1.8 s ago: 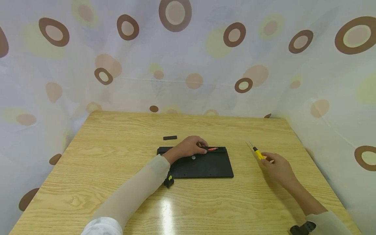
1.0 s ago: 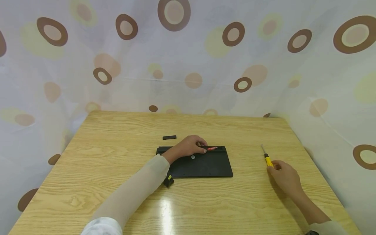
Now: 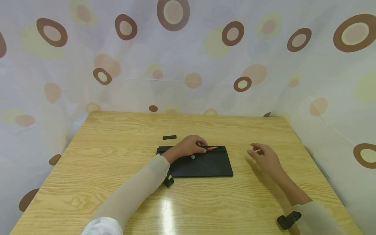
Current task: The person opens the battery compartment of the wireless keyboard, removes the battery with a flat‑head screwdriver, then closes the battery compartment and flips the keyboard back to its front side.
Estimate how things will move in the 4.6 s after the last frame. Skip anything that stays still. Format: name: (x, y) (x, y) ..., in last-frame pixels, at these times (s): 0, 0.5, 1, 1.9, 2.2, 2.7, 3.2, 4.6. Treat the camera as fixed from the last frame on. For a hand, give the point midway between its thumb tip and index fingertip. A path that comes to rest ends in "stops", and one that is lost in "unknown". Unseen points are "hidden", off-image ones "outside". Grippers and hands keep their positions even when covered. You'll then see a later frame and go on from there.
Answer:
small red and black battery: (212, 148) (212, 148) (212, 148) (213, 147) (213, 147) (214, 144) (209, 139) (194, 131)
left hand: (211, 147) (211, 147) (212, 147) (219, 148) (219, 148) (220, 145) (215, 140) (197, 132)
right hand: (251, 146) (226, 145) stops

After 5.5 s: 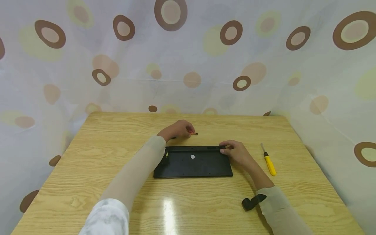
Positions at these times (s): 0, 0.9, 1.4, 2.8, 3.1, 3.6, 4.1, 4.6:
black plastic battery cover: (172, 138) (169, 137) (169, 137) (204, 141) (212, 144) (214, 147) stops
left hand: (196, 134) (178, 134) (176, 136) (210, 139) (218, 142) (221, 144) stops

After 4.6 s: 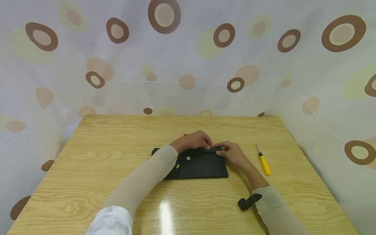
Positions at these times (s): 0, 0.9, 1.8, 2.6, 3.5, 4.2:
black wireless keyboard: (189, 163) (189, 163) (189, 163) (189, 161) (194, 142) (196, 137)
left hand: (216, 147) (216, 146) (223, 148) (224, 144) (216, 110) (202, 102)
right hand: (219, 147) (220, 147) (227, 164) (228, 163) (227, 131) (213, 125)

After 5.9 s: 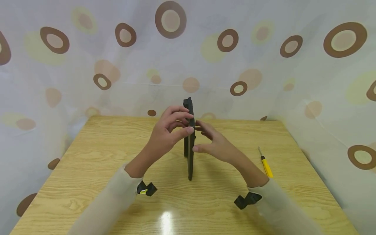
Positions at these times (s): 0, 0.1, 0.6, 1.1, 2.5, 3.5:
black wireless keyboard: (190, 138) (189, 138) (185, 139) (182, 139) (176, 147) (187, 159)
left hand: (197, 124) (196, 125) (189, 126) (183, 127) (151, 143) (156, 167)
right hand: (197, 131) (196, 134) (192, 139) (188, 146) (196, 152) unknown

